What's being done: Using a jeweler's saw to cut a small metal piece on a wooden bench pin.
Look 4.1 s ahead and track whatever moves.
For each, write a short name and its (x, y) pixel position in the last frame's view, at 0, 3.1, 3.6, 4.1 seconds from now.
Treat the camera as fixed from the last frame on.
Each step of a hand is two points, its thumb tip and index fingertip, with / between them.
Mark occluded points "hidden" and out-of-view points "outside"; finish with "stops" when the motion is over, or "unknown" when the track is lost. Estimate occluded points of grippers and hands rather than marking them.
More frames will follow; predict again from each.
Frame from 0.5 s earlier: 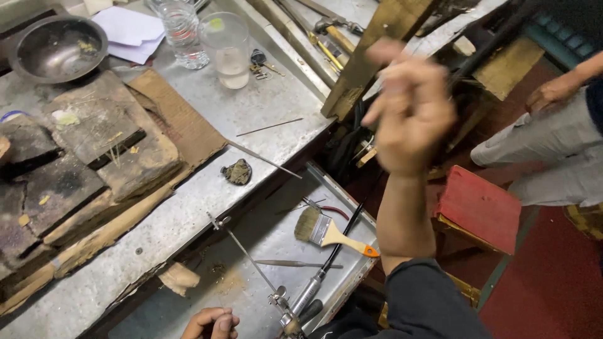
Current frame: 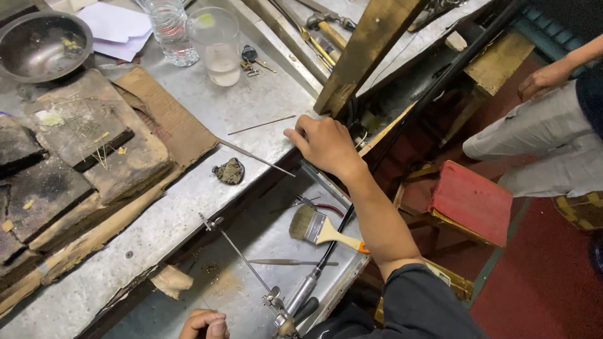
right hand: (288, 134)/(304, 140) (235, 310)/(235, 307) (235, 294)/(221, 280) (234, 311)/(232, 321)

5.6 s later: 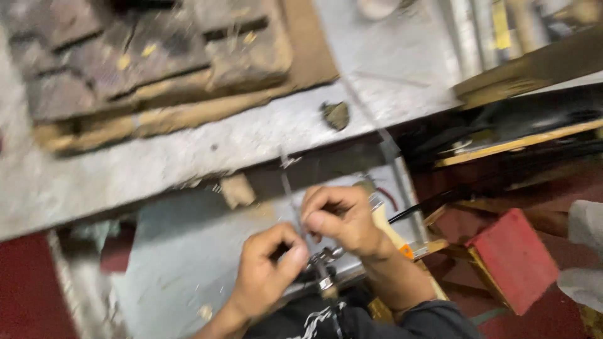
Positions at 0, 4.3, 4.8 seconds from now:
right hand: (306, 218)/(308, 224) (292, 232)/(281, 224) (355, 150)/(343, 133)

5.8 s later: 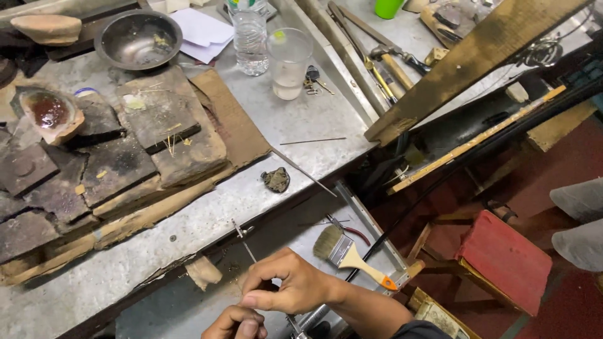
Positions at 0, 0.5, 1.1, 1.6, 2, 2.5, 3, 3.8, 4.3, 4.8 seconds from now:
thin saw blade: hidden (248, 287) (246, 288) (241, 290) (242, 274) (243, 256) (246, 255) (250, 247) (251, 248) (255, 253)
right hand: (243, 301)/(243, 302) (247, 303)/(250, 302) (243, 307)/(242, 309) (247, 291)/(247, 295) (252, 276)/(252, 284) (249, 285)/(250, 291) (248, 284)/(241, 282) (255, 269)/(255, 276) (255, 274)/(254, 278) (251, 295)/(249, 292)

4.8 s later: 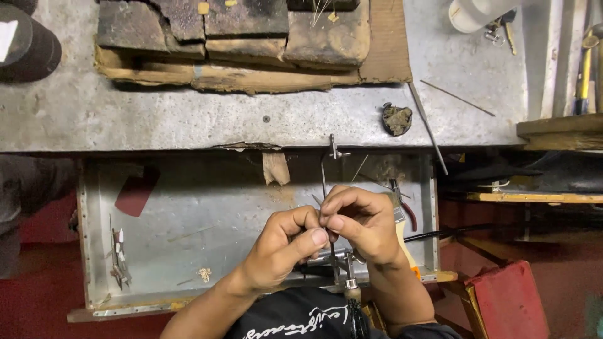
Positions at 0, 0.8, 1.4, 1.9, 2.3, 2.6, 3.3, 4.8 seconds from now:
jeweler's saw frame with wooden handle: (330, 231) (330, 231) (330, 231) (334, 239) (344, 227) (351, 224) (349, 222) (354, 221)
thin saw blade: (352, 181) (352, 183) (338, 202) (324, 181) (321, 176) (332, 181) (346, 170) (349, 175)
left hand: (325, 234)/(312, 246) (324, 230)/(319, 243) (334, 232)/(322, 243) (332, 193)/(330, 203) (324, 183)/(326, 192) (334, 185)/(337, 194) (350, 173)/(353, 185) (347, 177)/(352, 187)
right hand: (330, 219)/(326, 214) (335, 223)/(327, 211) (335, 210)/(341, 221) (332, 233)/(345, 244) (364, 269)/(351, 267) (362, 272)/(355, 260) (387, 174)/(376, 174) (358, 157)/(361, 142)

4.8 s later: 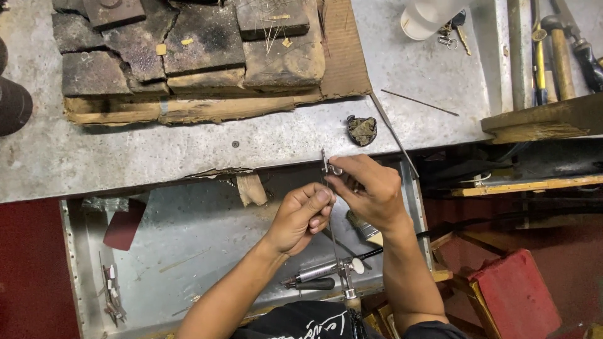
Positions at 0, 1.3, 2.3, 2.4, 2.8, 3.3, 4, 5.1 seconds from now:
thin saw blade: (327, 188) (327, 188) (330, 190) (330, 190) (329, 190) (330, 191) (327, 196) (327, 203)
left hand: (325, 191)/(332, 200) (328, 189)/(334, 198) (326, 188)/(333, 196) (326, 188)/(333, 196) (326, 188)/(334, 195) (326, 188)/(334, 195) (316, 176)/(332, 184) (329, 162)/(330, 180)
right hand: (330, 171)/(330, 158) (331, 171)/(327, 161) (340, 170)/(342, 158) (340, 166)/(340, 155) (334, 166)/(337, 153) (341, 172)/(338, 157) (336, 159)/(333, 169) (337, 162)/(332, 162)

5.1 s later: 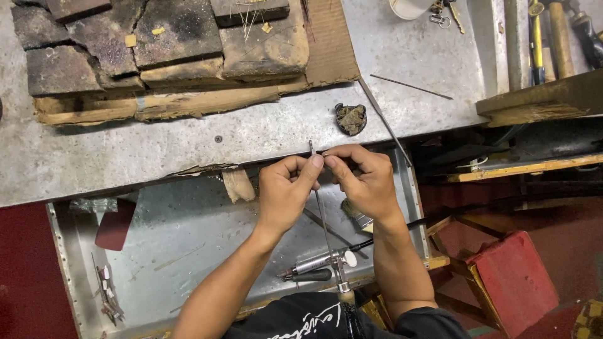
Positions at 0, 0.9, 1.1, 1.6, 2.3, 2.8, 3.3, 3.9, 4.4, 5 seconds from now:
thin saw blade: (318, 198) (321, 205) (323, 208) stops
left hand: (319, 156)/(321, 174) (323, 202)/(324, 217) (334, 228)/(333, 240) (336, 247)/(338, 255) (337, 249)/(338, 258) (339, 249)/(340, 260) (338, 250)/(338, 258) (331, 247)/(340, 258) (312, 171)/(323, 177) (315, 170)/(322, 178)
right hand: (327, 155)/(323, 155) (328, 155)/(325, 174) (332, 158)/(332, 173) (326, 163)/(326, 155) (323, 164)/(325, 160) (318, 165)/(323, 157) (327, 158)/(329, 154) (343, 153)/(341, 153) (332, 154)/(329, 152) (328, 158)/(324, 158)

